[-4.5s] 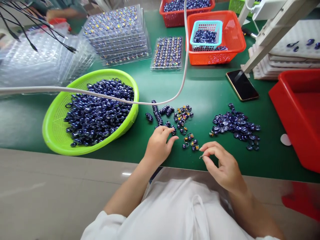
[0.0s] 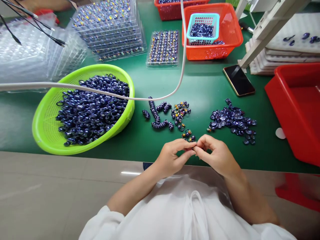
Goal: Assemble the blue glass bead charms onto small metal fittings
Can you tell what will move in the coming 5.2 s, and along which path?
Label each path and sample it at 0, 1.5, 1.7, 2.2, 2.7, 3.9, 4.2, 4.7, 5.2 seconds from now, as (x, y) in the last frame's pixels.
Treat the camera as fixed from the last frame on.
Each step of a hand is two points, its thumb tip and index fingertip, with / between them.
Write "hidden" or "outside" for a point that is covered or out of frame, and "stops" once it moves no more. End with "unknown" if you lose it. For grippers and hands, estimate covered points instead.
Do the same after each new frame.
left hand: (194, 151)/(199, 146) (199, 144)/(199, 142) (198, 146)/(199, 141) (198, 147)/(199, 143) (196, 144)/(195, 143) (198, 149)/(198, 144) (198, 149)/(198, 144) (197, 150)/(198, 145) (197, 151)/(198, 148)
right hand: (195, 146)/(198, 150) (199, 149)/(197, 147) (200, 145)/(201, 146) (199, 145)/(200, 147) (204, 154)/(195, 154) (203, 150)/(199, 146) stops

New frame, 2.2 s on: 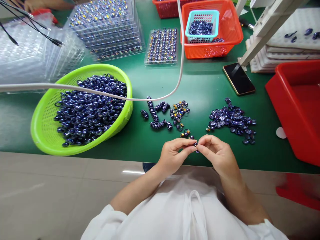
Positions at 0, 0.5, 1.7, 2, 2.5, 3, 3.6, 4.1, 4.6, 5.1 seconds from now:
blue oval cap: hidden hidden hidden hidden hidden hidden (207, 142) (204, 145) (194, 145) (193, 146)
left hand: (197, 148)/(197, 144) (195, 145)/(194, 143) (197, 149)/(197, 144) (197, 149)/(197, 145) (195, 151)/(196, 145) (195, 151)/(197, 148) (196, 145)/(195, 144) (193, 143)/(192, 139) (194, 145)/(191, 142) (191, 148)/(194, 143)
right hand: (198, 145)/(199, 147) (203, 154)/(193, 155) (202, 150)/(197, 147) (201, 149)/(197, 147) (201, 148)/(198, 147) (200, 149)/(198, 151) (214, 144)/(211, 138) (207, 146)/(201, 144) (196, 152)/(196, 145) (195, 150)/(195, 146)

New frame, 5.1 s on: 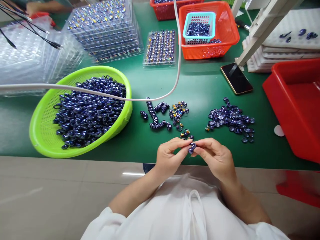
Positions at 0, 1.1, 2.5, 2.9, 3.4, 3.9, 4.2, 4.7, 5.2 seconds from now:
metal ring fitting with blue bead: (191, 150) (198, 157) (199, 153) (197, 156) (191, 156) (173, 161) (148, 158) hidden hidden
blue oval cap: (193, 145) (195, 151) (199, 152) (192, 152) (184, 153) (173, 155) (148, 155) hidden hidden
metal ring fitting with blue bead: hidden hidden hidden hidden hidden hidden (187, 142) (190, 140) (197, 141)
left hand: (191, 148)/(194, 143) (193, 153)/(200, 152) (202, 162)/(200, 141) (205, 165)/(206, 151) (199, 164)/(200, 151) (174, 162)/(170, 158) (145, 158)/(143, 160) (117, 113)/(106, 102) (194, 144)/(196, 137)
right hand: (195, 150)/(195, 145) (196, 153)/(195, 147) (198, 154)/(195, 153) (197, 160)/(193, 159) (192, 160)/(187, 158) (175, 159)/(166, 148) (176, 162)/(167, 145) (196, 140)/(189, 137) (202, 142)/(200, 142)

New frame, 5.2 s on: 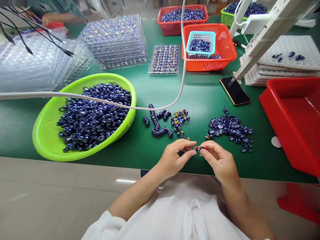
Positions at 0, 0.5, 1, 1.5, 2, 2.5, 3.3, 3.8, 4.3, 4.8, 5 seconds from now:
metal ring fitting with blue bead: (198, 149) (197, 153) (197, 157) (201, 161) (198, 161) (191, 166) (194, 161) (195, 152) (194, 153) stops
blue oval shell piece: (170, 134) (170, 134) (170, 134) (170, 134) (168, 135) (177, 142) (192, 147) (194, 152) (193, 152) hidden hidden
left hand: (195, 152)/(196, 145) (197, 161)/(196, 160) (197, 161)/(198, 157) (180, 145)/(182, 137) (165, 138)/(170, 137) (175, 142)/(179, 141) (193, 152)/(194, 145) (193, 156)/(196, 150) (193, 156)/(197, 151) (193, 156)/(194, 150) (192, 152)/(191, 148)
right hand: (202, 150)/(200, 150) (196, 165)/(190, 154) (201, 160)/(199, 160) (204, 160)/(205, 164) (201, 159)/(202, 163) (195, 164)/(195, 168) (199, 162)/(198, 164) (199, 153)/(200, 157) (196, 153)/(198, 157) (193, 152)/(196, 154) (194, 152)/(193, 152)

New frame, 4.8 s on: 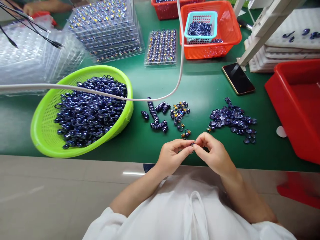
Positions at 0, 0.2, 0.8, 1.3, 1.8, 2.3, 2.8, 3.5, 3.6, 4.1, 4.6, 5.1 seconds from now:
metal ring fitting with blue bead: (193, 145) (192, 147) (193, 147) (194, 148) (194, 152) (194, 148) (196, 151) (195, 152) (195, 152) (198, 152) (198, 153) (201, 153)
left hand: (194, 148)/(195, 143) (193, 145)/(192, 141) (194, 146)/(194, 145) (193, 148)/(198, 143) (195, 148)/(197, 146) (195, 146)/(195, 145) (195, 147)/(197, 144) (192, 150)/(198, 145) (193, 150)/(199, 145) (194, 151)/(201, 146) (195, 151)/(200, 148) (199, 152)/(205, 150)
right hand: (194, 144)/(197, 146) (196, 145)/(195, 144) (197, 151)/(196, 150) (198, 147)/(198, 150) (197, 147)/(197, 149) (199, 156)/(189, 156) (202, 152)/(200, 151) (200, 151)/(197, 150) (200, 151)/(197, 150) (201, 149)/(198, 150) (201, 149)/(198, 150) (203, 150)/(202, 151)

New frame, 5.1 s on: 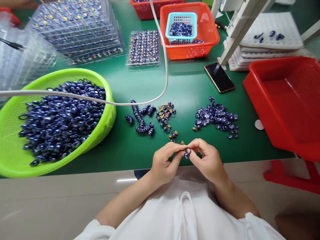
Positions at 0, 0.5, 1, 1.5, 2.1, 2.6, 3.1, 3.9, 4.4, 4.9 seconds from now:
metal ring fitting with blue bead: (187, 153) (187, 149) (183, 146) (178, 145) (181, 148) (182, 150) (184, 150) (185, 152) stops
blue oval cap: hidden hidden (210, 138) (210, 138) (185, 147) (182, 145) (183, 145) (184, 148) stops
left hand: (184, 153)/(190, 150) (183, 148)/(186, 143) (180, 146)/(182, 141) (179, 142)/(180, 139) (181, 145)/(182, 140) (182, 147)/(182, 141) (180, 149)/(186, 141) (181, 151)/(188, 145) (183, 153)/(189, 149) (183, 153)/(188, 148)
right hand: (190, 150)/(188, 151) (236, 129)/(240, 117) (221, 139)/(225, 123) (211, 139)/(208, 137) (186, 152)/(187, 145) (186, 149)/(185, 144) (186, 147)/(184, 143) (186, 150)/(187, 147) (187, 151)/(188, 150) (186, 151)/(185, 145)

